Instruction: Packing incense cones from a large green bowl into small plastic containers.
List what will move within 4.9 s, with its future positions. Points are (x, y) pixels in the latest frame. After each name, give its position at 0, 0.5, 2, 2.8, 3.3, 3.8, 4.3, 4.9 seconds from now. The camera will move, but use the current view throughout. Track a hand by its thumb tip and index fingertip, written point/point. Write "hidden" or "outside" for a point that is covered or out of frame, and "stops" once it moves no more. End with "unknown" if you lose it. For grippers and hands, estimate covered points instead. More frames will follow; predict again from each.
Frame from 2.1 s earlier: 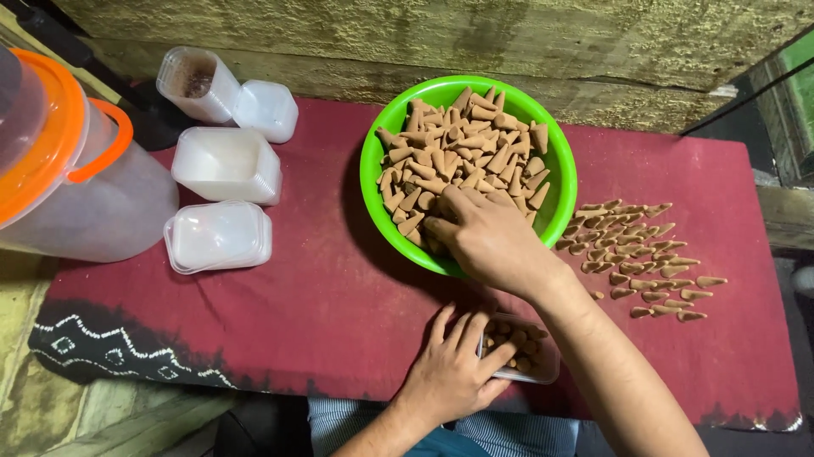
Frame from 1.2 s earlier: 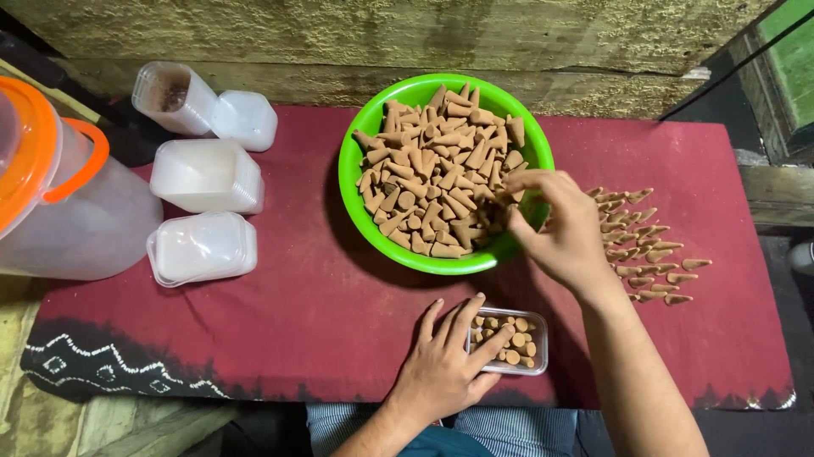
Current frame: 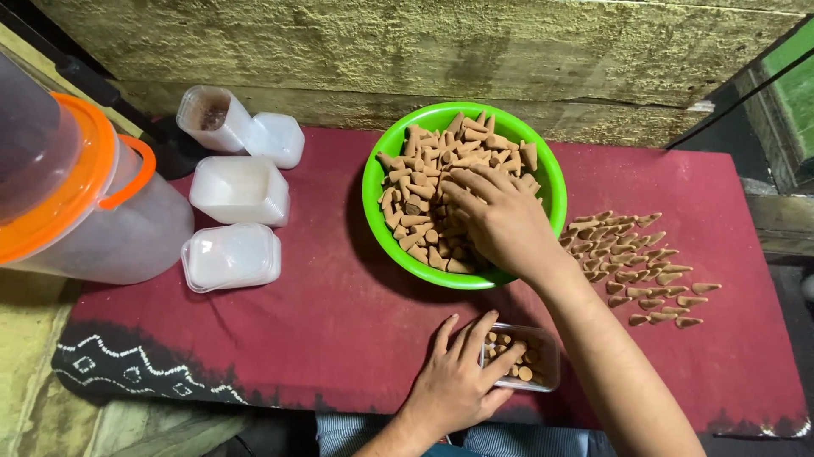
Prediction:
brown incense cone: hidden (501, 191) (531, 361) (518, 365) hidden hidden hidden hidden
left hand: (515, 385)/(518, 345) (513, 384)/(519, 343) (513, 382)/(524, 341) (510, 380)/(525, 343) (525, 400)/(510, 317) (479, 241)/(492, 218) (456, 242)/(482, 224) (448, 179)/(463, 159)
right hand: (463, 212)/(444, 184) (519, 184)/(509, 180) (530, 376)/(536, 364) (518, 390)/(519, 371) (512, 401)/(522, 359) (564, 407)/(562, 358) (564, 382)/(574, 352) (570, 375)/(579, 352)

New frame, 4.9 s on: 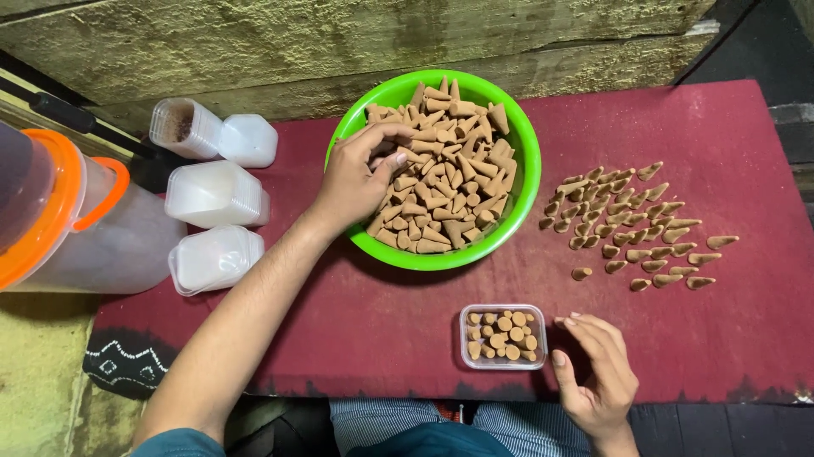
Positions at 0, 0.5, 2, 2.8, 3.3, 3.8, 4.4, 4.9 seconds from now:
small brown incense cone: (560, 322) (559, 325) (557, 331) (553, 335) (552, 335) (552, 340) stops
left hand: (404, 157)/(414, 134) (451, 216)/(456, 186) (426, 198)/(419, 183) (456, 211)/(418, 137) (511, 207)/(511, 159) (380, 153)/(373, 123) (450, 178)/(442, 124) (400, 134)/(409, 112)

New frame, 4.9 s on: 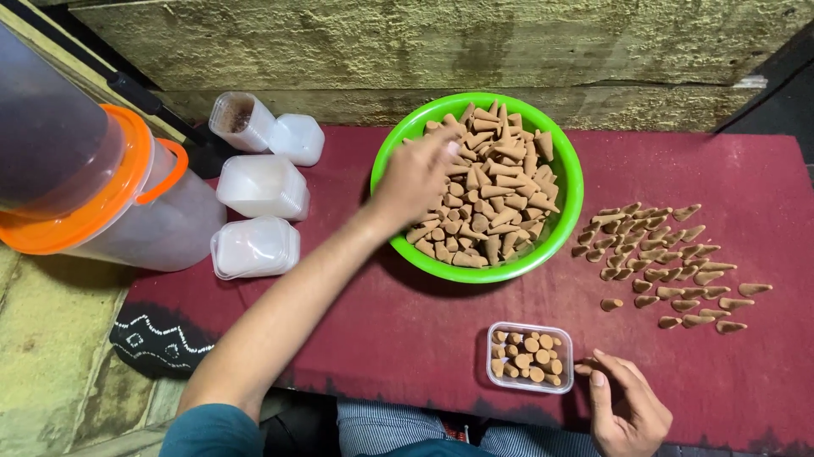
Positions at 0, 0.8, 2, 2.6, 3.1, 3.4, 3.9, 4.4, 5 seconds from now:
left hand: (453, 149)/(463, 129) (402, 176)/(433, 161) (410, 177)/(427, 160) (474, 262)/(497, 183) (436, 162)/(443, 129) (491, 264)/(510, 182) (457, 198)/(452, 196) (494, 193)/(484, 182) (455, 182)/(475, 194)

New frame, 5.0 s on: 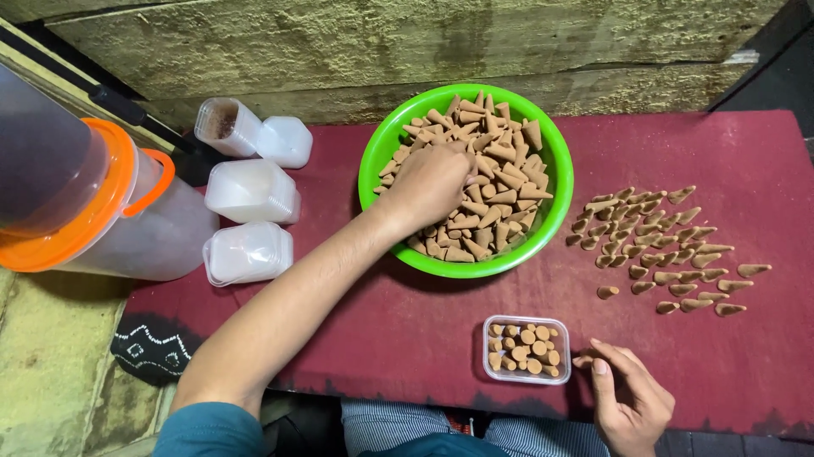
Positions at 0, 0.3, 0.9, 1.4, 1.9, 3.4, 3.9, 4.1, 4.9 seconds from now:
brown incense cone: hidden (462, 177) (454, 176) (515, 337) (521, 410) (512, 362) (511, 361) (520, 357) (520, 357)
left hand: (443, 176)/(464, 187) (450, 177)/(449, 188) (448, 177)/(447, 171) (499, 346)/(501, 336) (501, 401)/(501, 404) (468, 343)/(474, 335) (467, 342)/(472, 336) (466, 343)/(472, 335) (438, 257)/(484, 252)
right hand: (597, 358)/(595, 342) (597, 359)/(595, 343) (597, 358)/(593, 342) (597, 370)/(600, 357) (531, 418)/(535, 398) (494, 365)/(503, 362) (496, 361)/(500, 354) (522, 367)/(520, 350) (621, 353)/(615, 343)

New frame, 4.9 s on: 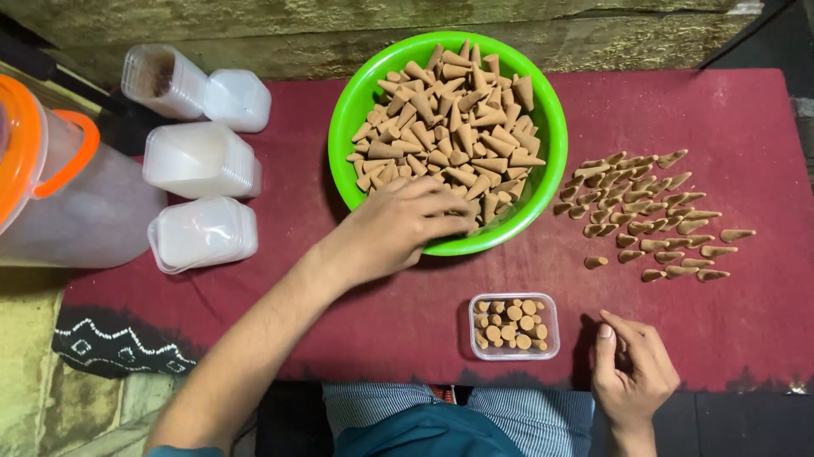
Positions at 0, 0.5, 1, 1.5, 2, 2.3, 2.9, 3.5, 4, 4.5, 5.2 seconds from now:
brown incense cone: hidden hidden hidden hidden hidden hidden hidden hidden (441, 139) (440, 136) (410, 135)
left hand: (423, 233)/(475, 227) (461, 238)/(475, 222) (438, 165)/(444, 147) (470, 234)/(507, 216) (423, 150)/(480, 175) (425, 148)/(450, 138) (442, 230)/(502, 218) (416, 157)/(442, 168) (431, 148)/(433, 132) (419, 141)/(432, 127) (395, 140)/(395, 130)
right hand: (610, 324)/(604, 314) (604, 324)/(601, 315) (606, 324)/(601, 316) (606, 323)/(600, 316) (607, 325)/(601, 317) (606, 323)/(600, 317) (604, 323)/(598, 317) (603, 323)/(599, 315) (601, 321)/(596, 315) (598, 318)/(593, 312) (590, 301)/(595, 281)

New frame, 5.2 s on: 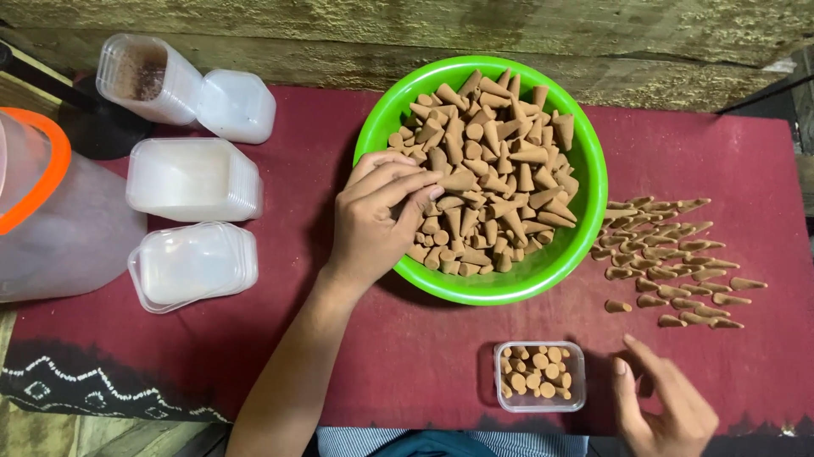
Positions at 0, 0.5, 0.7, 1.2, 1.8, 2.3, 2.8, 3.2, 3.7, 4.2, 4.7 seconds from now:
brown incense cone: hidden hidden hidden hidden hidden hidden (475, 253) (540, 368) (520, 365) stops
left hand: (438, 185)/(439, 174) (367, 160)/(379, 146) (342, 153)/(341, 133) (361, 160)/(360, 138) (368, 166)/(366, 137) (370, 160)/(360, 133) (389, 164)/(368, 136) (402, 170)/(376, 140) stops
right hand: (621, 358)/(628, 339) (451, 285)/(420, 248) (399, 262)/(372, 222) (430, 260)/(418, 225) (508, 222)/(492, 185) (470, 221)/(435, 205) (511, 291)/(493, 250) (542, 397)/(546, 379) (521, 385)/(519, 369) (514, 382)/(515, 370) (527, 381)/(532, 357)

